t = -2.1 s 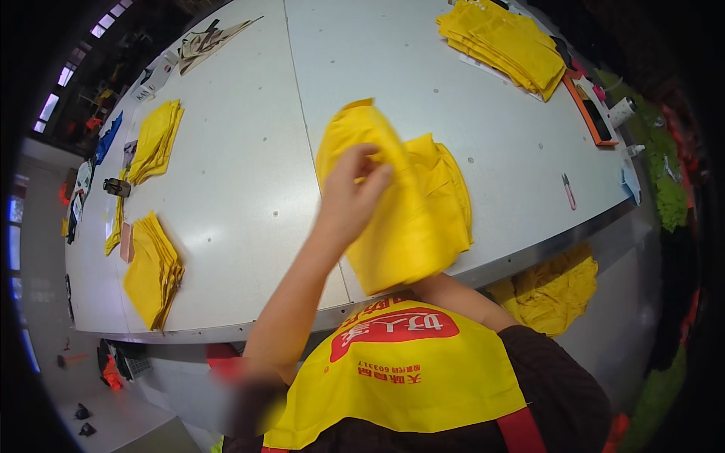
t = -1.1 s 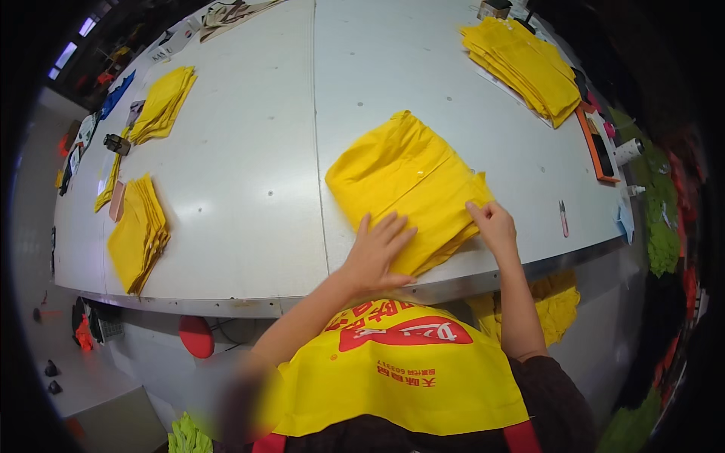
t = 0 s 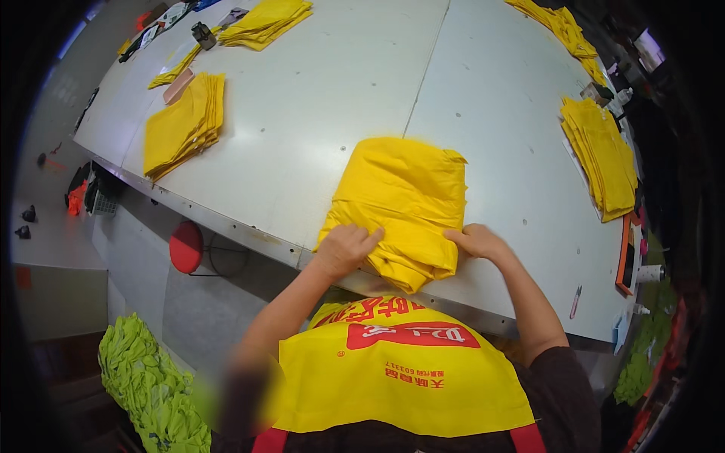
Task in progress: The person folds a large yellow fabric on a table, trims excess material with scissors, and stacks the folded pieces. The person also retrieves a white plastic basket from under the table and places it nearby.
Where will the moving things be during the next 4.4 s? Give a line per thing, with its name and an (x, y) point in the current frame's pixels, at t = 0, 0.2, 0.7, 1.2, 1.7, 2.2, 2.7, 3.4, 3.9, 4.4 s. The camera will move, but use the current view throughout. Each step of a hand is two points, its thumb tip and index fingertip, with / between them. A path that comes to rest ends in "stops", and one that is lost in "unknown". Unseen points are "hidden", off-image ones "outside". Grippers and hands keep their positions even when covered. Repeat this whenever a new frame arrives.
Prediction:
folded yellow raincoat: (399, 211) (400, 213) (405, 224) (376, 226) (400, 232) (474, 257) (470, 255) (409, 248) (413, 239) (398, 240)
yellow POSEIDON packaging bag: (179, 125) (179, 125) (179, 125) (179, 125) (179, 125) (176, 127) (348, 191) (350, 180) (327, 160) (399, 143)
left hand: (366, 244)/(378, 229) (378, 253)/(387, 239) (383, 267)/(380, 264) (372, 244)/(370, 235) (307, 143)/(307, 134) (209, 121)/(210, 127) (363, 252)/(363, 238) (344, 204)/(346, 207) (347, 208)/(346, 205) (357, 234)/(342, 195)
right hand: (450, 230)/(453, 225) (424, 223)/(432, 213) (395, 171)/(417, 172) (374, 219)/(382, 211) (407, 247)/(411, 223) (482, 255)/(487, 237) (483, 253)/(487, 237) (428, 258)/(423, 232) (403, 229)/(410, 207) (408, 193)/(407, 178)

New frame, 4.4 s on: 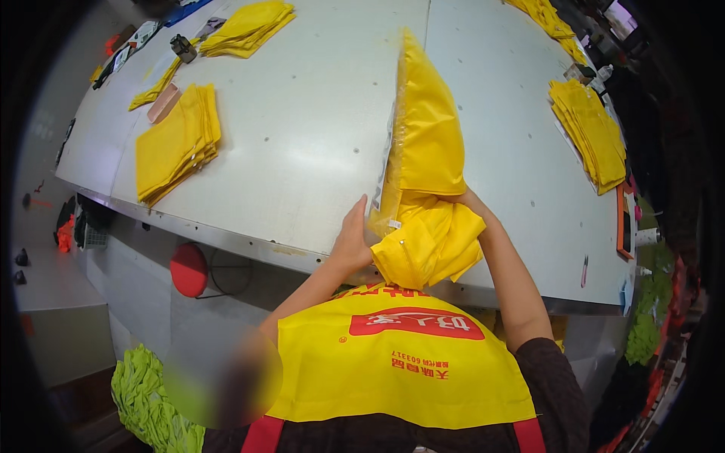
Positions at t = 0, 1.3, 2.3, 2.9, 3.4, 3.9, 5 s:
folded yellow raincoat: (427, 236) (446, 205) (468, 183) (464, 195) (465, 191) (474, 179) (434, 201)
yellow POSEIDON packaging bag: (421, 142) (436, 149) (430, 135) (425, 135) (425, 134) (428, 125) (441, 144)
left hand: (387, 235)/(367, 198) (384, 245)/(375, 242) (422, 223)/(419, 223) (415, 174)/(419, 166) (414, 170)/(416, 164) (432, 168)/(429, 165) (393, 184)/(399, 145)
right hand: (434, 189)/(426, 174) (456, 143)/(454, 133) (409, 188)/(418, 166) (424, 189)/(425, 184) (413, 148)/(429, 128) (412, 130)/(425, 113) (441, 184)/(451, 173)

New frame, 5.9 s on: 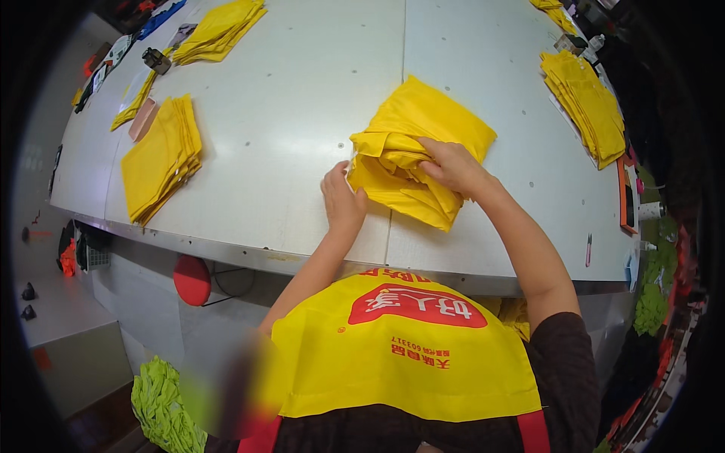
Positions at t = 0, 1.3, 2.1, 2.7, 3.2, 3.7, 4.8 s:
folded yellow raincoat: (397, 159) (381, 188) (388, 188) hidden hidden hidden hidden
yellow POSEIDON packaging bag: (428, 142) (416, 155) (415, 164) (413, 168) stops
left hand: (358, 185)/(349, 167) (405, 235)/(402, 226) (441, 241)/(442, 235) (441, 238)/(441, 232) (430, 214)/(427, 206) (435, 218)/(432, 214) (377, 230)/(355, 193)
right hand: (425, 165)/(420, 145) (402, 195)/(383, 189) (432, 210)/(432, 207) (434, 218)/(440, 177) (441, 212)/(445, 207) (448, 216)/(456, 215) (354, 201)/(364, 204)

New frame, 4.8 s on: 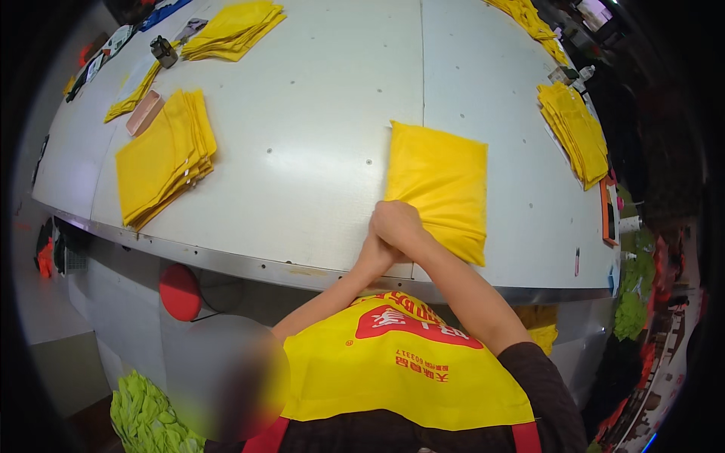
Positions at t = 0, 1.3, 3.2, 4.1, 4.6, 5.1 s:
yellow POSEIDON packaging bag: (437, 190) (278, 269) (213, 372) (209, 384) (173, 354) (203, 439)
white plastic basket: hidden hidden (246, 255) (223, 247) (222, 296) (219, 349)
left hand: (402, 245)/(379, 209) (257, 332)/(262, 319) (189, 414)/(196, 395) (203, 419)/(204, 400) (171, 409)/(169, 382) outside
right hand: (382, 216)/(390, 220) (289, 258)/(290, 221) (284, 331)/(283, 323) (239, 297)/(238, 291) (214, 389)/(209, 375) (264, 302)/(266, 270)

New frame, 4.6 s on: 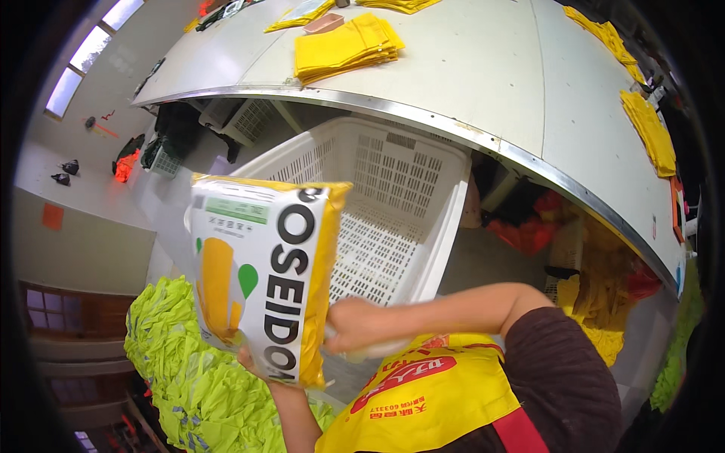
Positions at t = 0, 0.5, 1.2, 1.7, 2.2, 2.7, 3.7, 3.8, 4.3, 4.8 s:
yellow POSEIDON packaging bag: (266, 275) (249, 389) (255, 411) (261, 430) (290, 359) (348, 374) (372, 276) stops
white plastic basket: (357, 232) (320, 290) (311, 320) (324, 353) (352, 301) (358, 287) stops
loose yellow raincoat: hidden hidden hidden hidden hidden hidden (591, 370) (591, 370) (594, 391) (603, 382)
left hand: (241, 349)/(257, 311) (227, 434)/(229, 407) unknown
right hand: (331, 345)/(326, 323) (425, 258)/(443, 222) (425, 273)/(424, 259) (426, 288)/(429, 281) (430, 253)/(438, 245) (441, 305)/(442, 301) (520, 375)/(519, 374) (517, 386)/(516, 385) (559, 365)/(559, 366) (578, 361)/(577, 358)

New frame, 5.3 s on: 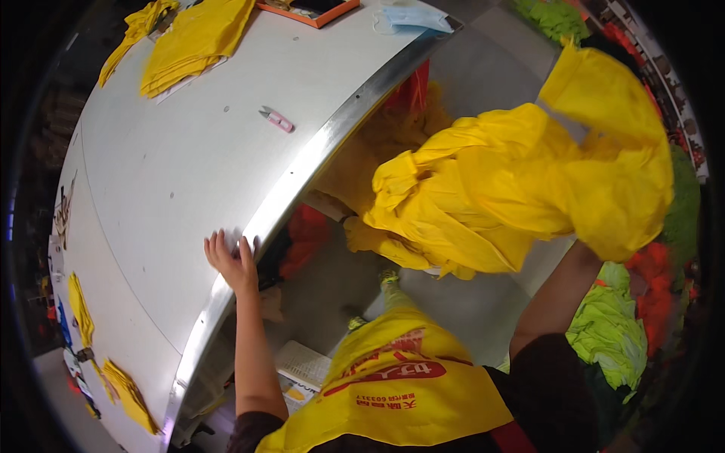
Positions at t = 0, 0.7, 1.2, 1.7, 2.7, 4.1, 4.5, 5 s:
loose yellow raincoat: (521, 181) outside outside outside outside outside (250, 431) outside
left hand: (244, 241)/(223, 233) (269, 369)/(249, 342) (246, 391)/(241, 382) (249, 419)/(250, 413) outside (230, 400)/(223, 386) (154, 421)/(146, 401) outside/(177, 443)
right hand: (638, 180)/(624, 141) outside outside unknown

